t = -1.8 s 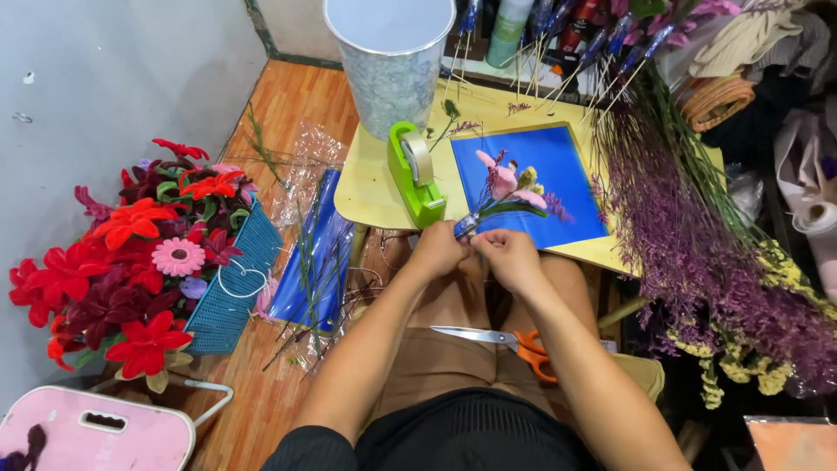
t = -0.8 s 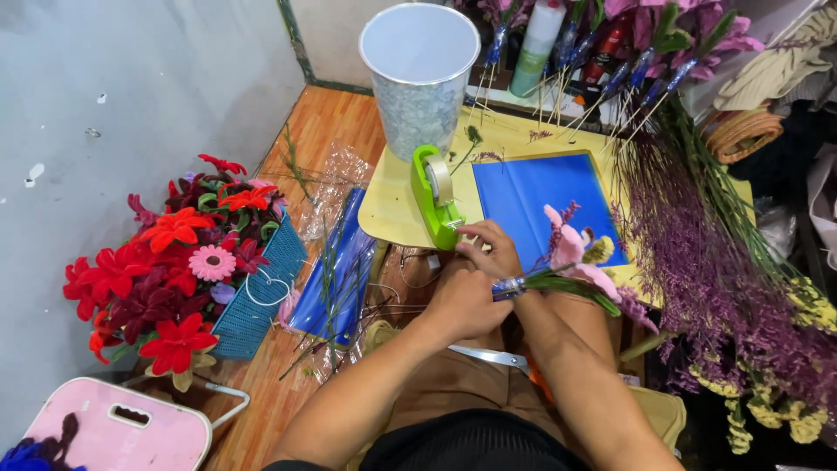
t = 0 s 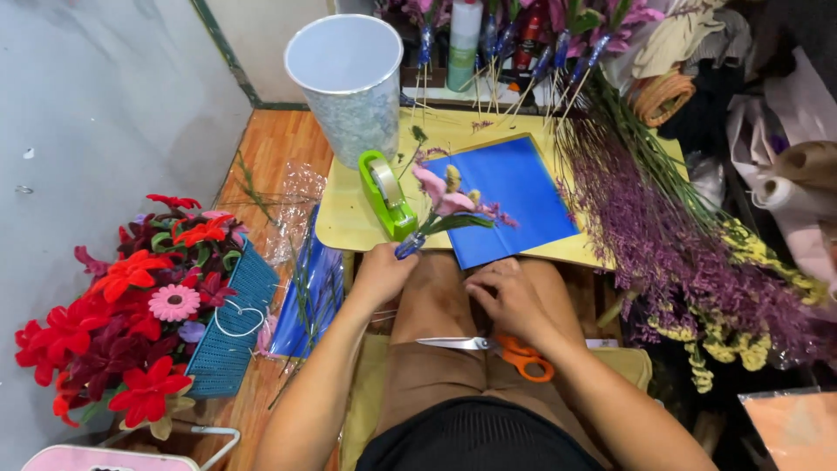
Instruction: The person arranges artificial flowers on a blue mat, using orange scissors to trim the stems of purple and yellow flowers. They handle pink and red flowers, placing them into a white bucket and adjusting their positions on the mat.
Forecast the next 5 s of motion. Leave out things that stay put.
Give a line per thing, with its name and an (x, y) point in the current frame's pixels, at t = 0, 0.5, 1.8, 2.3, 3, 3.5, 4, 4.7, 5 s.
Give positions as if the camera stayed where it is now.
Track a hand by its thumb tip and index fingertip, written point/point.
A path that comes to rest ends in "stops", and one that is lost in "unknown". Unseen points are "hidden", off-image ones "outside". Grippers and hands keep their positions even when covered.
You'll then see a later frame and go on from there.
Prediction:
pink lily bouquet with blue-wrapped stem: (443, 207) (478, 188) (502, 198) (489, 200) (507, 245) (506, 259) (488, 254) (478, 249) (476, 241)
left hand: (414, 259)/(410, 266) (436, 248)/(440, 236) (463, 259)/(465, 243) (448, 252)/(444, 250) (424, 250)/(410, 215) (453, 228)/(452, 218) (427, 224)/(428, 220) (439, 243)/(439, 236) (436, 241)/(429, 212)
right hand: (466, 290)/(466, 286) (478, 285)/(467, 271) (465, 250)/(463, 245) (448, 256)/(475, 224) (487, 268)/(500, 272) (488, 275)/(497, 275) (489, 282)/(497, 281) (492, 287)/(501, 287) (495, 285)/(499, 284)

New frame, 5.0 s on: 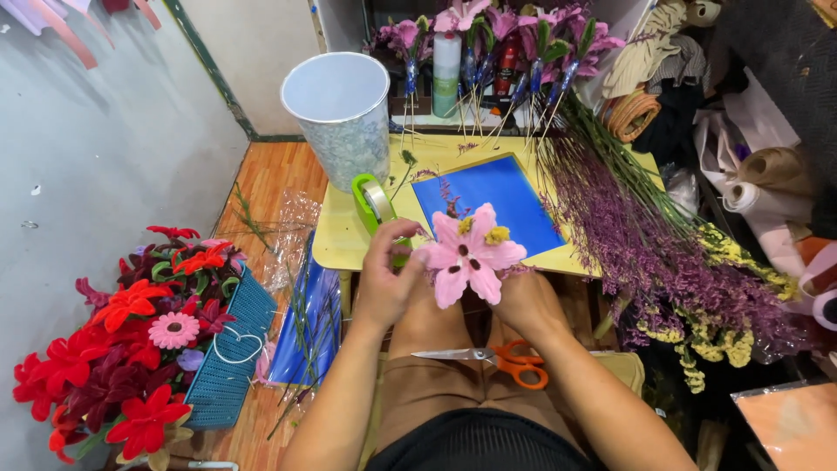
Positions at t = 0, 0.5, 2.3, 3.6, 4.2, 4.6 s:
pink lily bouquet with blue-wrapped stem: (466, 253) (479, 226) (368, 58) hidden hidden hidden
pink pipe-cleaner daisy: (173, 330) (173, 330) (173, 330) (173, 330) (156, 334) (278, 297)
left hand: (427, 252)/(419, 226) (473, 277)/(460, 260) (458, 251)/(455, 258) (206, 327)/(210, 343) (160, 341)/(164, 349) (265, 306)/(253, 299)
right hand: (487, 296)/(491, 295) (490, 270)/(492, 264) (390, 100)/(389, 96) (306, 309)/(302, 305) (267, 326)/(265, 322) (294, 285)/(290, 276)

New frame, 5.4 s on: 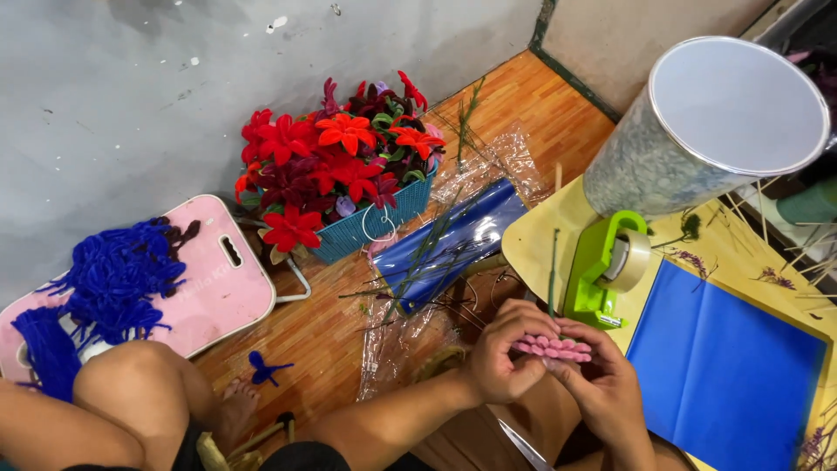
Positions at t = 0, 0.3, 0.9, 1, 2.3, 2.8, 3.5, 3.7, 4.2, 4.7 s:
pink pipe-cleaner daisy: (552, 348) (522, 326) (454, 295) (445, 289) (412, 299) (412, 303) (410, 296) (410, 295) (457, 283) (454, 298)
yellow pipe-cleaner flower with green leaf: hidden hidden hidden hidden (298, 228) (276, 229) (249, 158) (217, 154) (429, 261) (429, 275)
left hand: (542, 354)/(553, 340) (512, 331)/(518, 308) (353, 234)/(342, 230) (358, 231)/(344, 234) (306, 232)/(302, 228) (275, 230)/(264, 222) (236, 155)/(235, 144) (197, 153)/(197, 139) (411, 291)/(412, 266) (415, 308)/(414, 293)
right hand: (550, 362)/(562, 332) (522, 341)/(526, 311) (452, 308)/(459, 283) (445, 303)/(451, 280) (411, 313)/(419, 292) (408, 313)/(417, 292) (404, 308)/(414, 291) (407, 308)/(414, 291) (458, 298)/(457, 268) (445, 310)/(457, 277)

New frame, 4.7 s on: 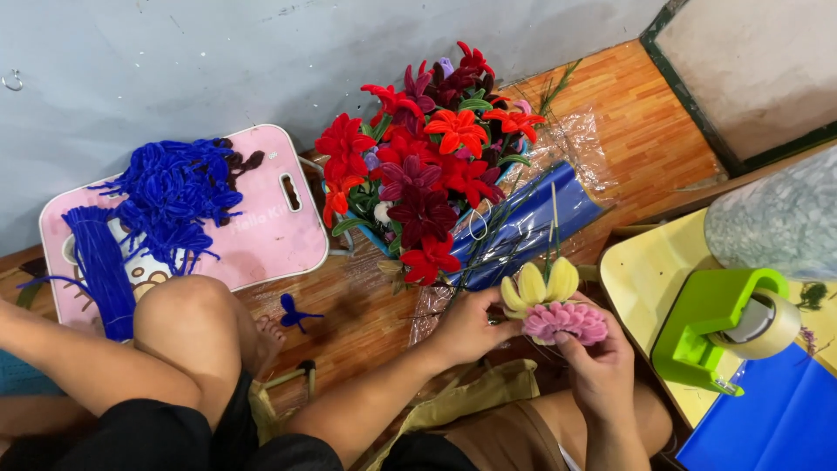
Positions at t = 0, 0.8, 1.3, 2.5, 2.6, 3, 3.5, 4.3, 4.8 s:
orange-handled scissors: (572, 459) (572, 459) (572, 459) outside outside outside outside outside outside
pink pipe-cleaner daisy: (565, 322) (642, 399) outside (767, 378) stops
yellow pipe-cleaner flower with green leaf: (539, 288) (609, 346) outside (791, 384) stops
left hand: (532, 328)/(523, 306) (599, 400)/(601, 380) (699, 465)/(703, 460) outside outside outside outside outside unknown
right hand: (558, 335)/(574, 300) (656, 426)/(667, 391) outside outside outside outside outside outside outside

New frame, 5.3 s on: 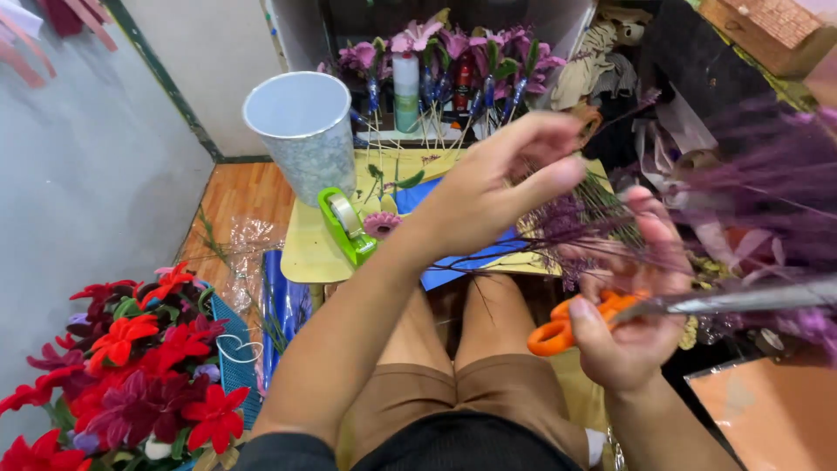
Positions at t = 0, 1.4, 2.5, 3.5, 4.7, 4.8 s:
orange-handled scissors: (634, 309) (479, 273) (468, 235) (492, 244) (487, 251) (486, 252)
purple dried flower sprig: (700, 242) (383, 99) (371, 159) (388, 153) (387, 146) (387, 146)
left hand: (576, 171)/(584, 136) (350, 236)/(347, 235) (338, 301)/(339, 295) (369, 262)/(366, 245) (364, 257)/(362, 259) (363, 257)/(366, 260)
right hand: (579, 296)/(643, 224) (469, 296)/(470, 263) (477, 258)/(439, 249) (505, 279)/(462, 262) (510, 288)/(458, 274) (509, 290)/(458, 275)

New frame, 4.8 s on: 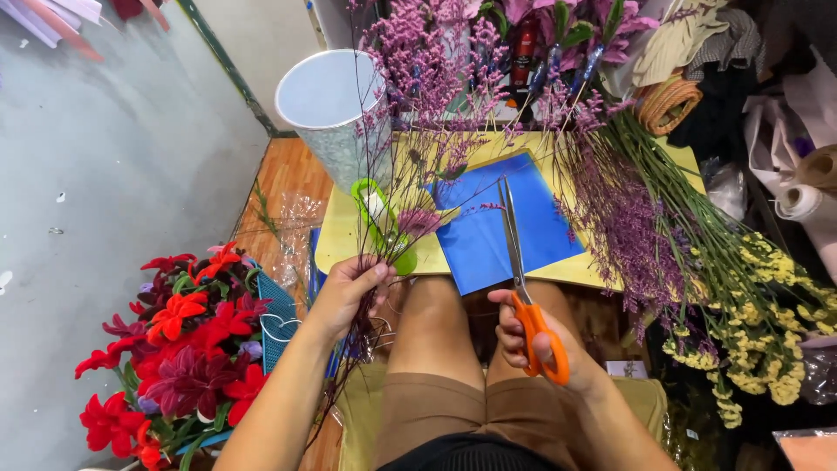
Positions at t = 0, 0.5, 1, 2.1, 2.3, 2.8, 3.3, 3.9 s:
orange-handled scissors: (521, 293) (569, 255) (511, 245) (458, 237) (453, 241) (447, 255) (443, 239) (384, 314)
purple dried flower sprig: (418, 144) (380, 148) (327, 168) (268, 186) (265, 187) (265, 191) (262, 190) (141, 231)
left hand: (386, 269)/(390, 272) (357, 274)/(363, 280) (310, 294)/(318, 299) (281, 317)/(289, 321) (277, 319)/(286, 323) (276, 320)/(286, 323) (276, 322)/(283, 325) (197, 350)/(204, 354)
right hand: (547, 337)/(490, 300) (641, 297)/(529, 256) (588, 281)/(471, 255) (525, 257)/(425, 247) (523, 261)/(419, 251) (512, 272)/(412, 265) (504, 255)/(414, 250) (429, 307)/(365, 335)

